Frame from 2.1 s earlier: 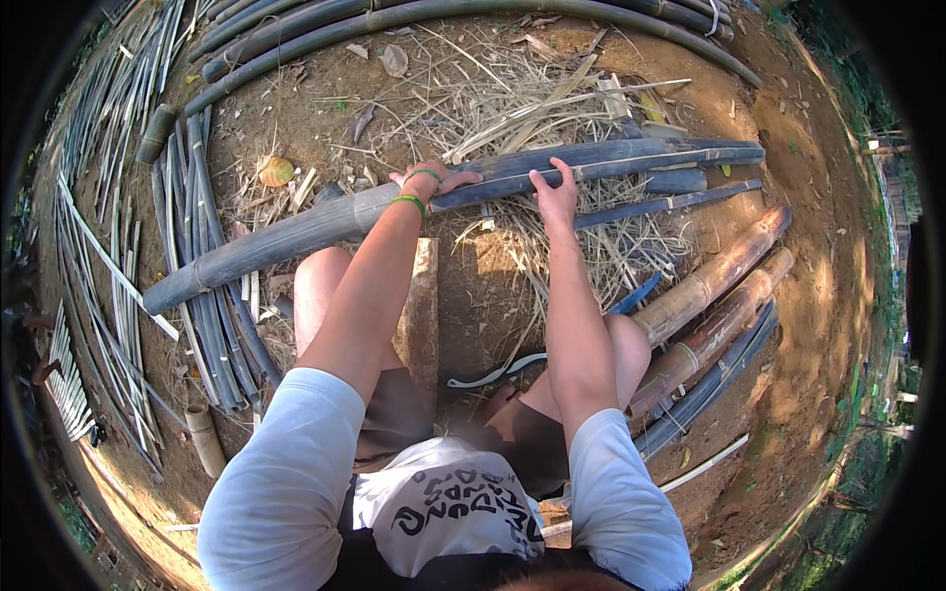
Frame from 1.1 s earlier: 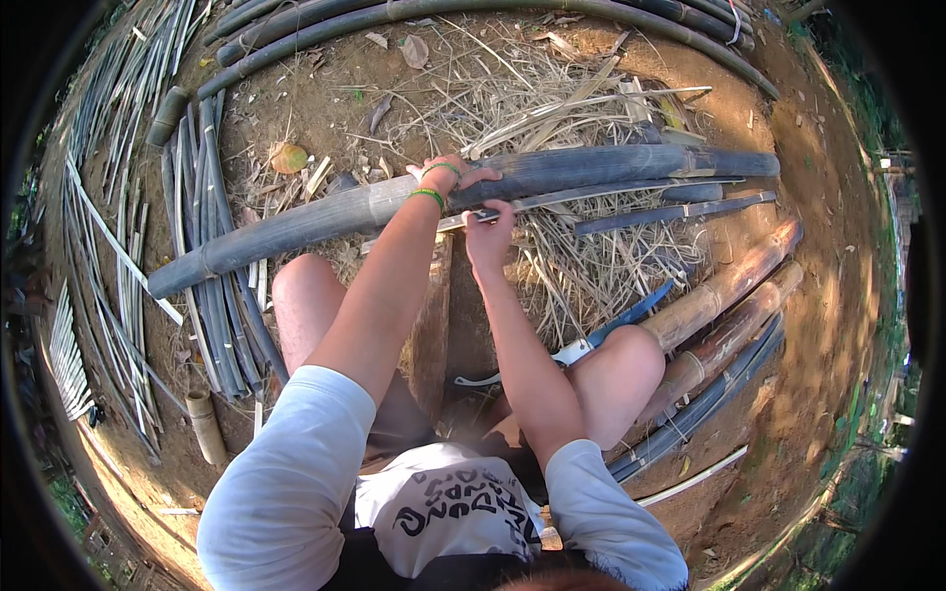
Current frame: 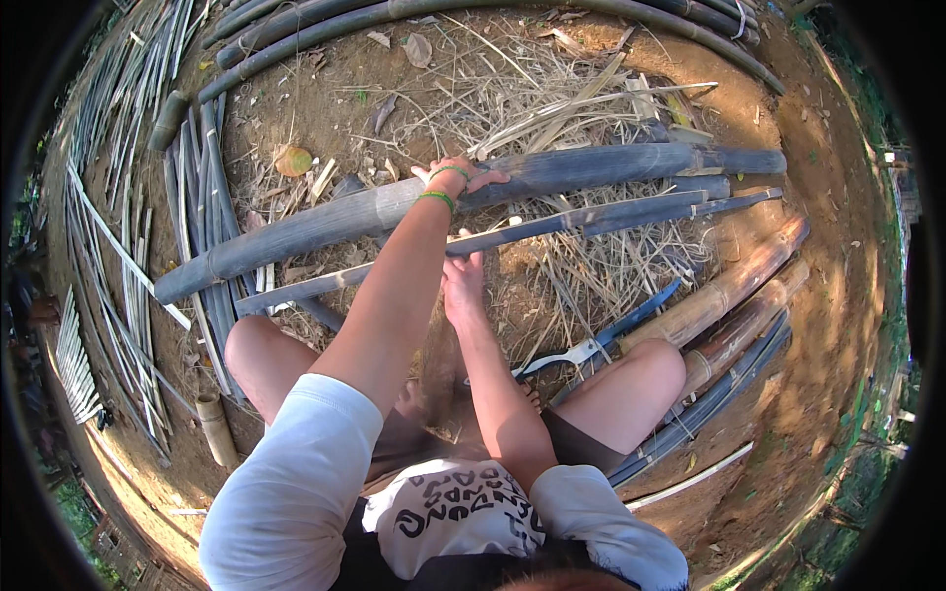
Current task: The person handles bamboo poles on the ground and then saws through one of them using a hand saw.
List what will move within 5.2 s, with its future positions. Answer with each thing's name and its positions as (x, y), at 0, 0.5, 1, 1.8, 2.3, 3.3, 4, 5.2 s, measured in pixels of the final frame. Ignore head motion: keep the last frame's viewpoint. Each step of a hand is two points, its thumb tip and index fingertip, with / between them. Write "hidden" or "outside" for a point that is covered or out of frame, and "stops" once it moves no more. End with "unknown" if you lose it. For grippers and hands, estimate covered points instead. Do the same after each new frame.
thick dark bamboo pole: (473, 182) (463, 188) (444, 191) (462, 187) (441, 194) (450, 187) (463, 186) (462, 178)
long split bamboo strip: (480, 241) (467, 239) (459, 258) (380, 230) (354, 239) (359, 240) (369, 231) (350, 224)
right hand: (454, 246)/(473, 236) (497, 216)/(504, 227) (489, 241)/(498, 239) (339, 238)/(347, 244) (331, 240)/(341, 240) (337, 241)/(341, 246) (335, 241)/(336, 253) (326, 233)/(328, 239)

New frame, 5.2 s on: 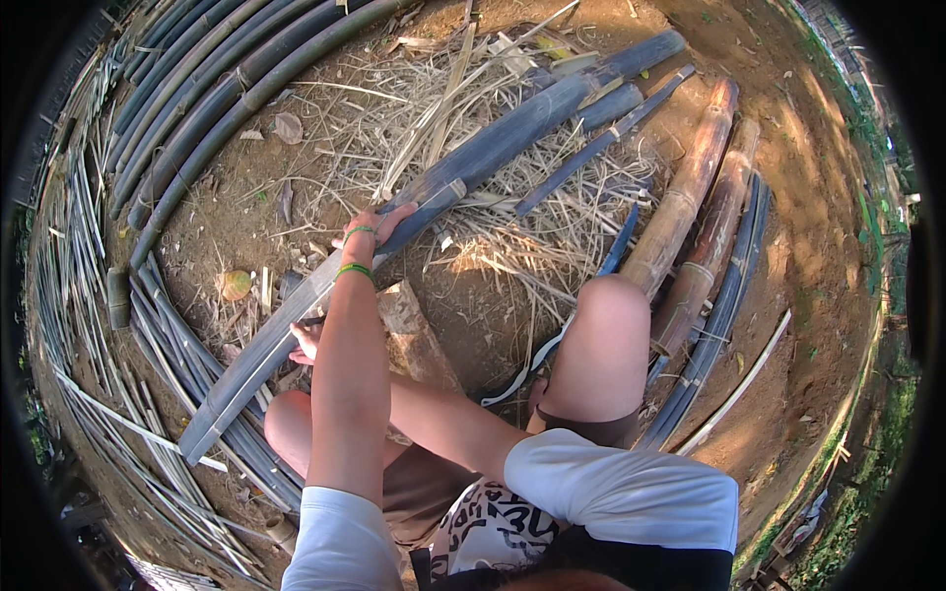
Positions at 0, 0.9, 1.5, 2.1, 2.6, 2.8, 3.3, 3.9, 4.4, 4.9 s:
thick dark bamboo pole: (387, 220) (387, 228) (388, 233) (398, 222) (405, 214) stops
long split bamboo strip: (313, 307) (319, 307) (365, 328) (445, 292) (435, 293) (435, 292) (454, 278) (607, 168) (623, 183) (623, 183)
right hand: (295, 327)/(301, 330) (306, 298)/(311, 320) (382, 317)/(372, 327) (486, 259)/(482, 265) (478, 259)/(473, 267) (479, 260)/(472, 267) (486, 256)/(477, 257) (649, 135)/(651, 133) (656, 179)/(654, 170) (560, 387)/(566, 386)

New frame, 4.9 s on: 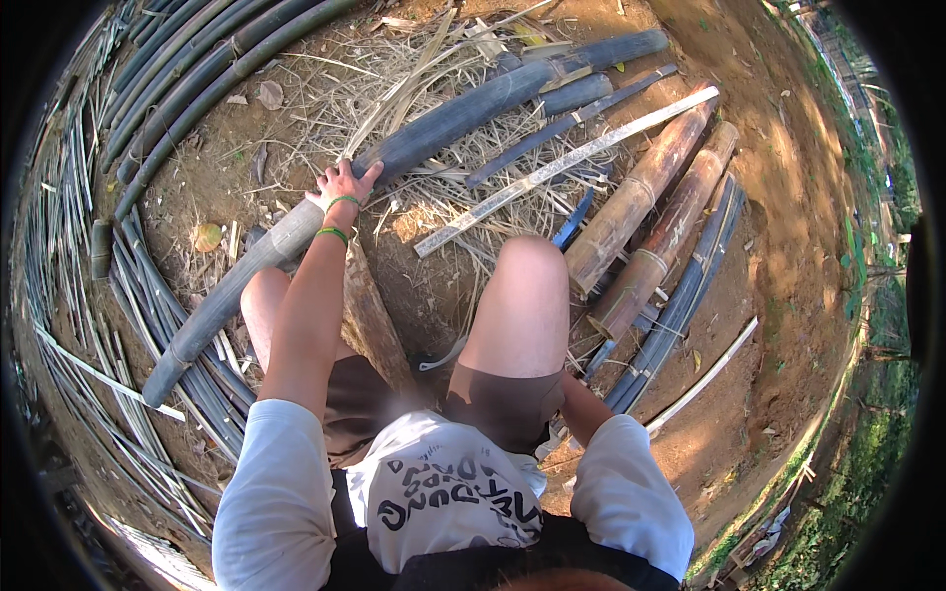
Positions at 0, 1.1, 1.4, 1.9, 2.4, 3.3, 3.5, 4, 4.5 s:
thick dark bamboo pole: (358, 176) (361, 174) (372, 174) (343, 179) (344, 181) (338, 200) (340, 198) (342, 196) (343, 190)
long split bamboo strip: (569, 160) (558, 159) (547, 141) (510, 101) (508, 104) (484, 101) (487, 103) (484, 106) (576, 144)
left hand: (381, 166)/(344, 160) (370, 174)/(338, 163) (382, 171)/(354, 158) (356, 173)/(354, 156) (352, 155)/(355, 160) (334, 193)/(327, 181) (344, 192)/(330, 178) (348, 196)/(330, 182) (341, 200)/(324, 182)
right hand: (506, 360)/(513, 360) (534, 153)/(552, 157) (544, 111)/(580, 120) (494, 97)/(541, 102) (485, 104)/(531, 103) (476, 108)/(511, 92) (478, 108)/(512, 94) (462, 106)/(512, 98) (562, 135)/(574, 155)

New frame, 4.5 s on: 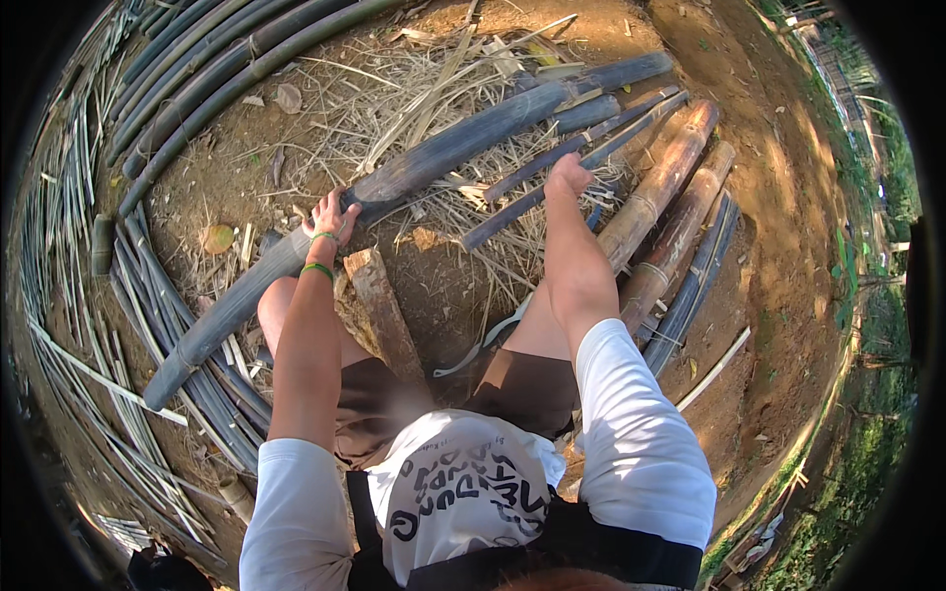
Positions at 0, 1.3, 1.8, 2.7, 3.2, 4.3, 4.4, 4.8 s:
long split bamboo strip: (584, 164) (586, 185) stops
shorter split bamboo strip: (585, 137) (240, 173) (202, 314) (218, 302) (218, 300) (227, 295) stops
left hand: (358, 210)/(340, 191) (377, 200)/(354, 184) unknown
right hand: (571, 155)/(581, 174) (349, 186)/(345, 159) (269, 269)/(257, 246) (289, 252)/(274, 237) (294, 248)/(278, 235) (294, 262)/(279, 246) stops

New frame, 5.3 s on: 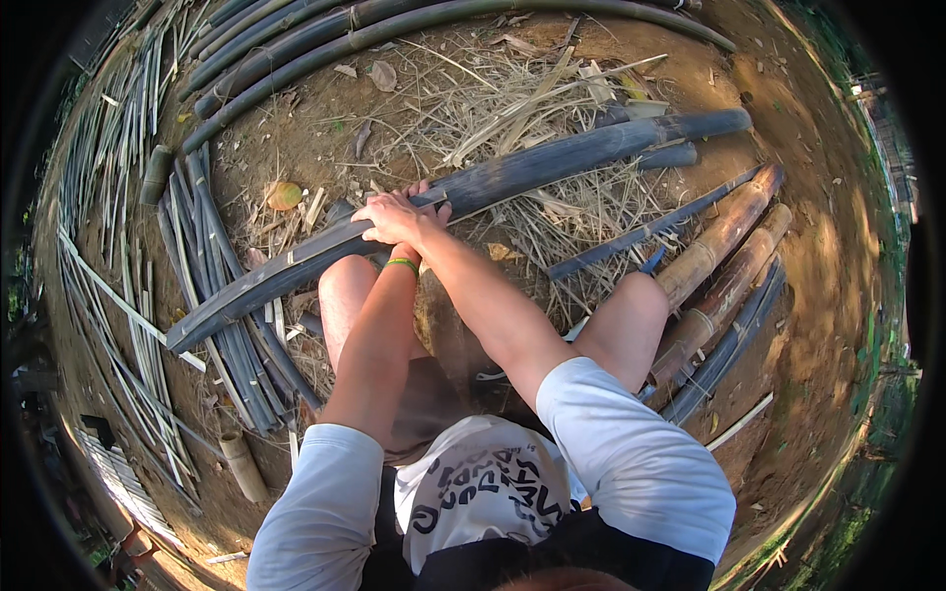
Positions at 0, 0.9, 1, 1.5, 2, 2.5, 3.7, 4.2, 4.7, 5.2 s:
shorter split bamboo strip: (296, 254) (747, 205) (750, 256) (726, 331) stops
hand saw with blue blade and white handle: (579, 328) (579, 328) (579, 328) (579, 328) (630, 292) (615, 330) (481, 264) (485, 271) (476, 267) (474, 265)
right hand: (366, 239)/(354, 220) (699, 276)/(710, 279) (693, 300)/(703, 307) (640, 267)/(650, 264) (595, 332)/(604, 328) (596, 340)/(608, 337) (473, 278)/(483, 279) (481, 282)/(491, 279) (475, 278)/(484, 279) (473, 276)/(483, 278)

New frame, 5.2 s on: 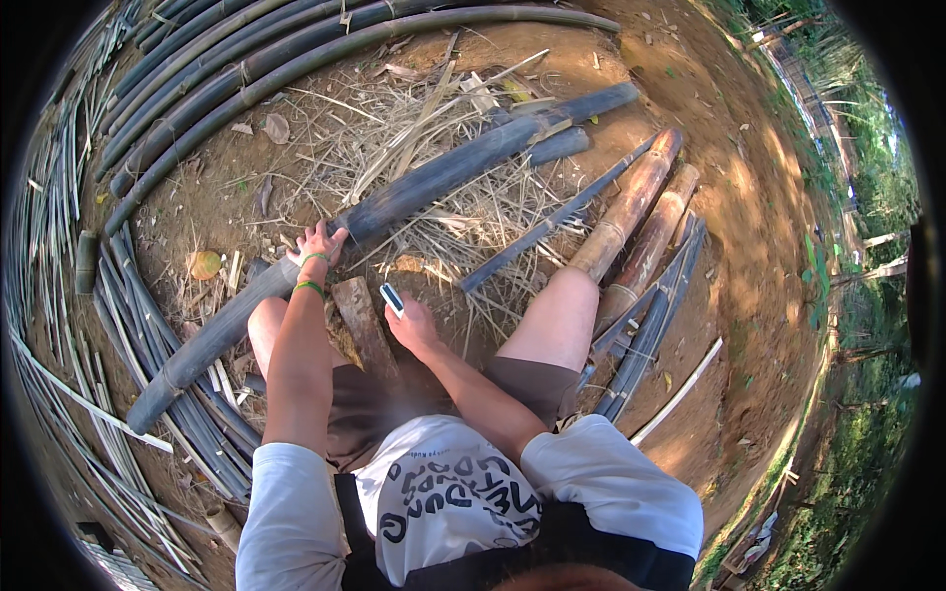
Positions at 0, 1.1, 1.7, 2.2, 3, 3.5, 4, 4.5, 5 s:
hand saw with blue blade and white handle: (389, 294) (383, 291) (375, 281) (377, 281) (383, 282) (380, 275) (371, 257) (384, 250) (386, 271)
right hand: (390, 305)/(400, 304) (381, 306)/(387, 303) (376, 298)/(383, 299) (376, 299)/(385, 301) (380, 298)/(391, 299) (378, 293)/(390, 298) (370, 280)/(384, 288) (375, 268)/(389, 276) (381, 289)/(395, 296)

